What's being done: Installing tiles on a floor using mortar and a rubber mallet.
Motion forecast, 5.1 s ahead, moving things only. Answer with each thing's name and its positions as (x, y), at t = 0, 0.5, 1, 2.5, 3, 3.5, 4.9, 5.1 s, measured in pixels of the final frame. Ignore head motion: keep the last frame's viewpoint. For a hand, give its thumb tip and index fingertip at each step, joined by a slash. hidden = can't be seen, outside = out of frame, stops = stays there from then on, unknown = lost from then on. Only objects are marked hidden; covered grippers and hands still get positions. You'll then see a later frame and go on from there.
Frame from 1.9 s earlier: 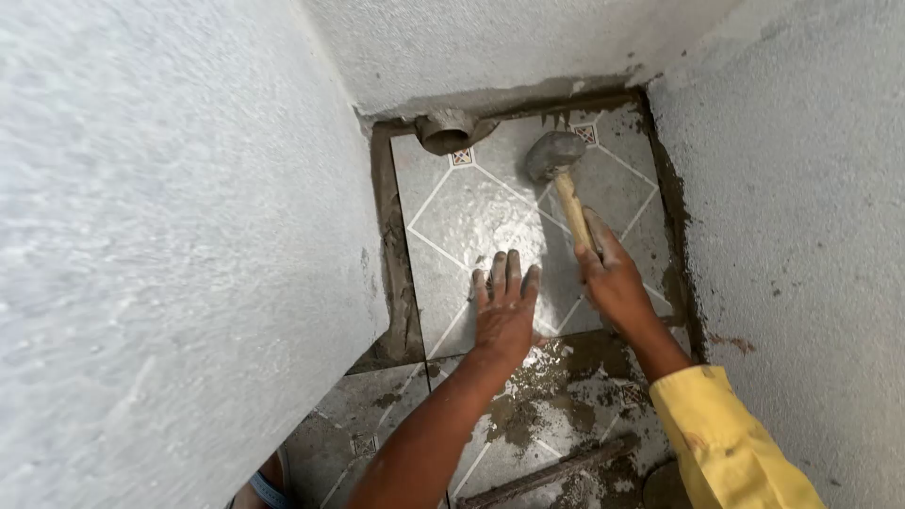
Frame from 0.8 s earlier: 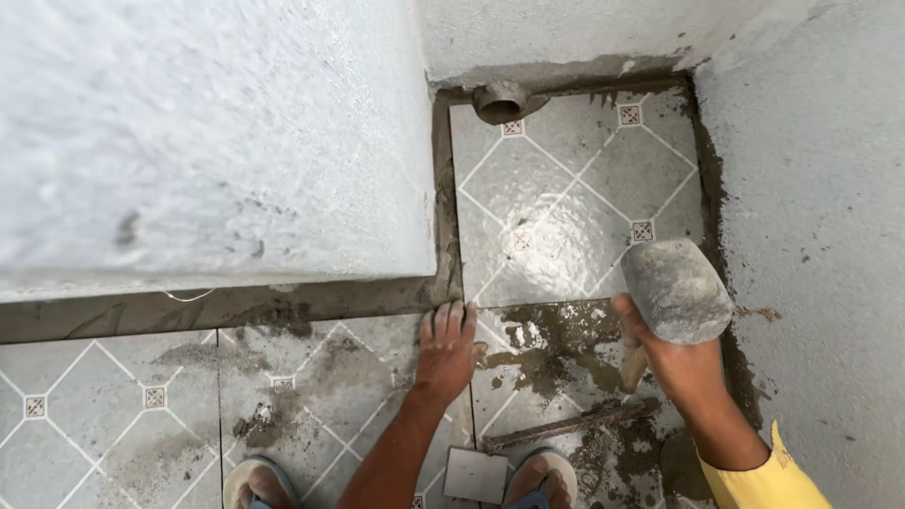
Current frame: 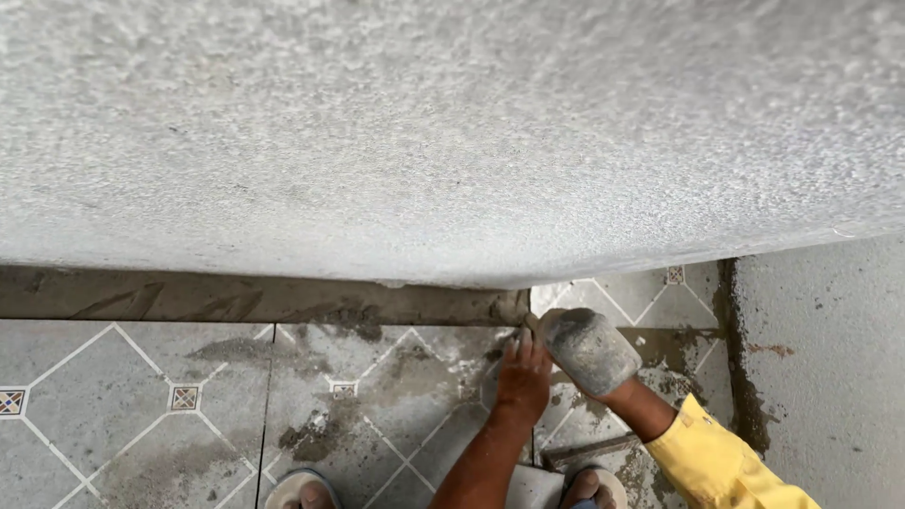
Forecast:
rubber mallet with wooden handle: (584, 349) (552, 324) (517, 305) (491, 284) (467, 285) (478, 294) (446, 314) (440, 336)
left hand: (546, 375)/(546, 346) (550, 365)/(543, 332) (514, 374)/(521, 338) (290, 503)/(278, 469) unknown
right hand: (552, 353)/(546, 330) (522, 338)/(521, 325) (508, 323)/(505, 323) (453, 322)/(455, 311) (458, 306)/(451, 308) (463, 301)/(461, 306) (448, 342)/(445, 329) (429, 350)/(430, 336)

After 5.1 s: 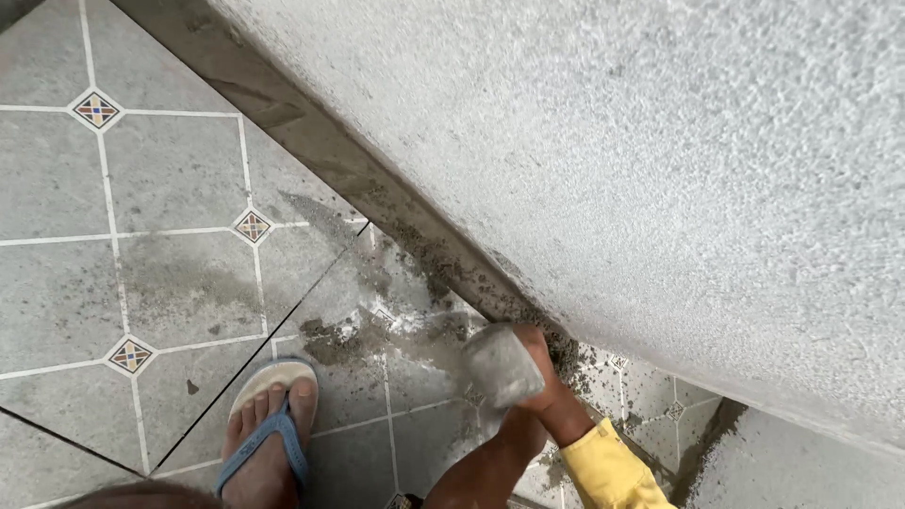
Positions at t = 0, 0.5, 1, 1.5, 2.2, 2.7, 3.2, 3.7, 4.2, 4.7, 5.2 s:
rubber mallet with wooden handle: (502, 365) (501, 355) (496, 384) (536, 461) outside outside outside outside outside outside (685, 459)
left hand: (295, 421)/(294, 377) (299, 418)/(282, 391) (496, 435)/(496, 409) (529, 461)/(538, 440) outside/(639, 450) (529, 345)/(525, 324) (553, 428)/(571, 412) (610, 491)/(635, 457) (616, 487)/(670, 441) (591, 447)/(652, 399) (581, 439)/(646, 394)
right hand: (486, 370)/(490, 357) (486, 373)/(489, 363) (488, 386)/(490, 367) (525, 453)/(537, 420) outside outside outside outside outside outside (659, 500)/(640, 489)

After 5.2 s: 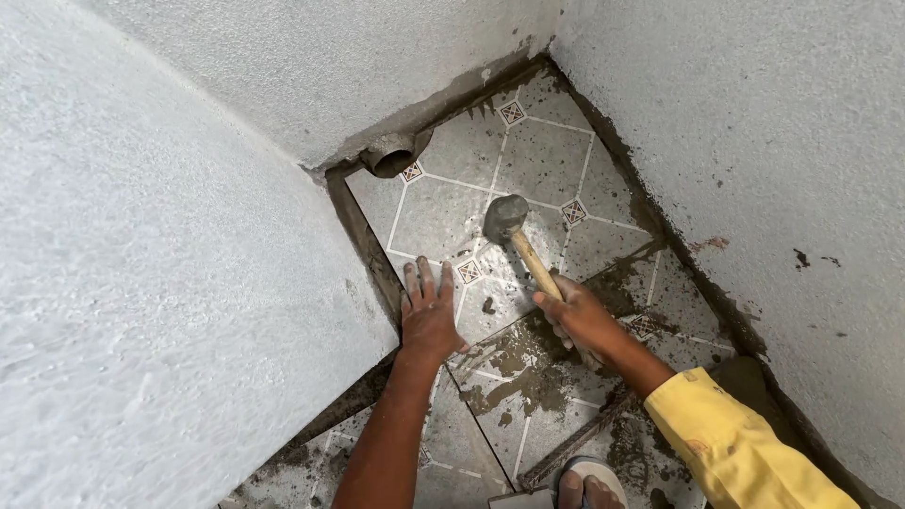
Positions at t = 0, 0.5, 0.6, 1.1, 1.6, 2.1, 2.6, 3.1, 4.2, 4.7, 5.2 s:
rubber mallet with wooden handle: (518, 238) (486, 189) (476, 174) (463, 173) (513, 175) (559, 173) (540, 131) (563, 130) (559, 210) stops
left hand: (465, 351)/(442, 260) (462, 350)/(445, 263) (464, 351)/(446, 263) (462, 353)/(445, 265) (504, 299)/(502, 242) (561, 257)/(543, 209) (574, 272)/(547, 207) (589, 279)/(549, 207) (482, 317)/(444, 279) (399, 208)/(367, 217) (376, 185)/(376, 188)
right hand: (537, 297)/(539, 291) (530, 255)/(527, 223) (517, 237)/(515, 205) (504, 227)/(503, 194) (538, 245)/(538, 215) (591, 242)/(586, 213) (581, 197)/(581, 174) (596, 180)/(597, 153) (588, 267)/(593, 234) (574, 260)/(581, 235) (572, 255)/(578, 235)

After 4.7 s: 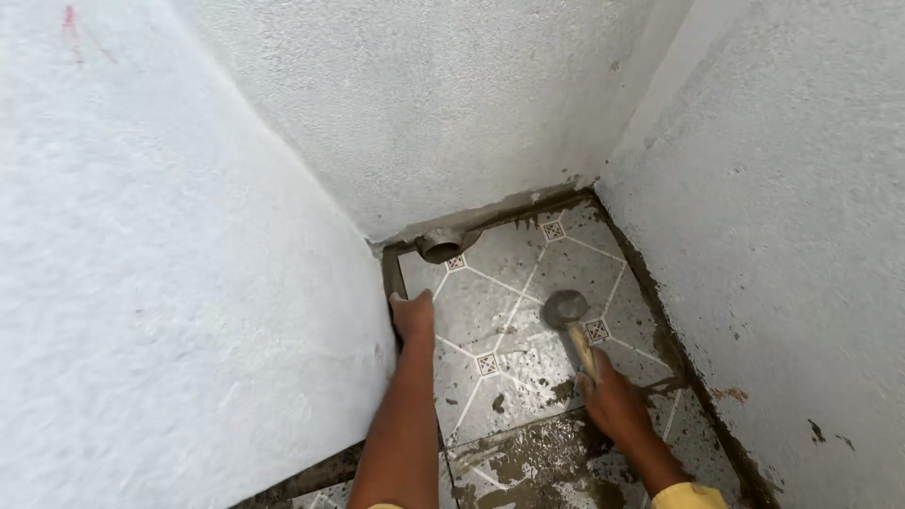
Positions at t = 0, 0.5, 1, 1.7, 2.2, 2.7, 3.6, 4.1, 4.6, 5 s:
rubber mallet with wooden handle: (574, 329) (571, 330) (574, 334) (549, 305) (502, 235) (497, 248) (492, 238) (494, 235) stops
left hand: (429, 291)/(398, 292) (414, 265)/(413, 268) (504, 357)/(479, 322) (503, 426)/(480, 343) (504, 425)/(483, 343) (499, 417)/(478, 338) (461, 420)/(436, 417) (477, 416)/(427, 409) (473, 406)/(436, 414) (443, 413)/(434, 414)
right hand: (582, 380)/(592, 357) (581, 373)/(590, 355) (581, 376)/(593, 357) (567, 348)/(573, 324) (526, 278)/(528, 255) (523, 286)/(523, 263) (516, 284)/(518, 260) (518, 280)/(520, 256) (522, 282)/(524, 255) (522, 284)/(525, 262)

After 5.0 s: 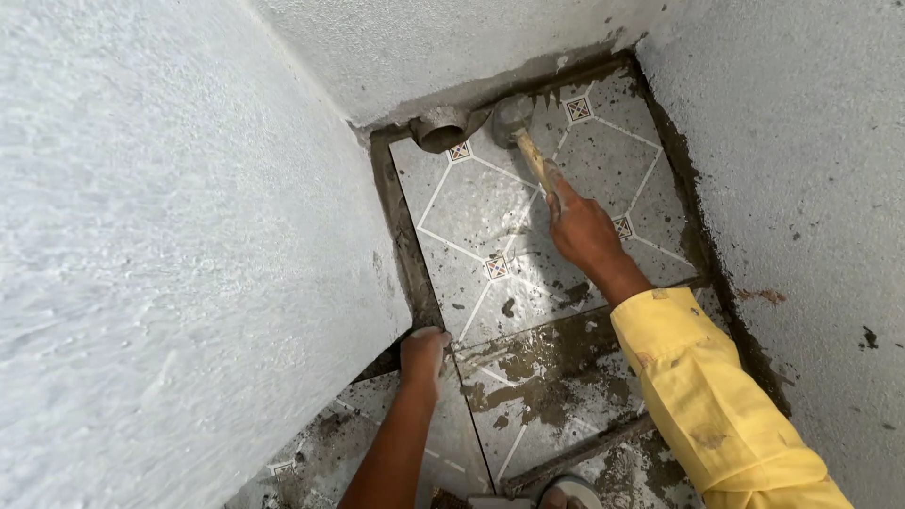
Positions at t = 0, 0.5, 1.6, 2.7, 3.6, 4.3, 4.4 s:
rubber mallet with wooden handle: (523, 139) (519, 141) (505, 151) (476, 173) (438, 178) (545, 171) (598, 188)
left hand: (451, 338)/(441, 337) (486, 343)/(441, 342) (481, 341)/(441, 340) (484, 341)/(439, 338) (484, 343)/(440, 341) (474, 349)/(431, 352) (474, 349)/(431, 353)
right hand: (549, 200)/(552, 172) (544, 201)/(548, 167) (535, 201)/(535, 168) (513, 231)/(509, 194) (479, 225)/(476, 196) (565, 243)/(565, 213) (602, 246)/(609, 214)

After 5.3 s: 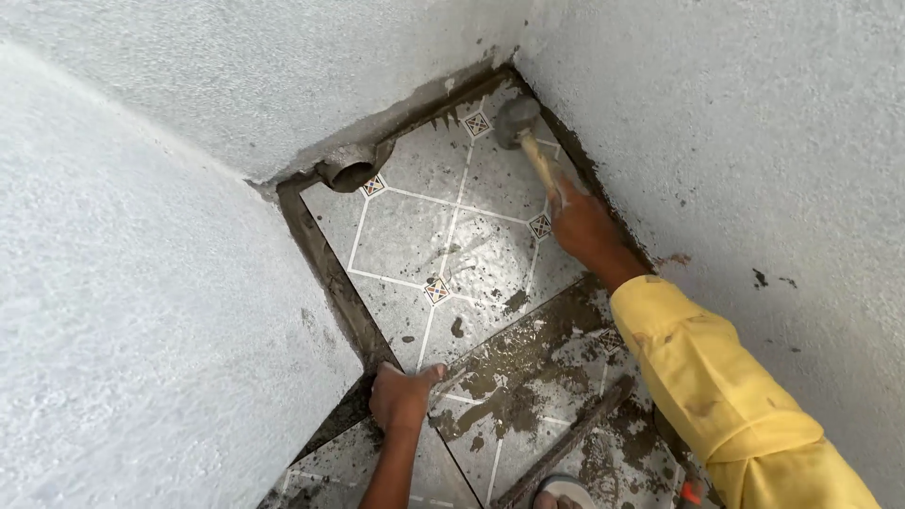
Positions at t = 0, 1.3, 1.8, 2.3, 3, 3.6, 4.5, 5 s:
rubber mallet with wooden handle: (527, 140) (505, 132) (529, 167) (468, 144) (414, 178) (379, 213) (504, 136) (535, 144)
right hand: (552, 186)/(553, 153) (530, 195)/(533, 163) (558, 212)/(559, 182) (496, 184)/(498, 151) (455, 225)/(454, 195) (429, 260)/(420, 223) (523, 191)/(526, 161) (558, 186)/(562, 156)

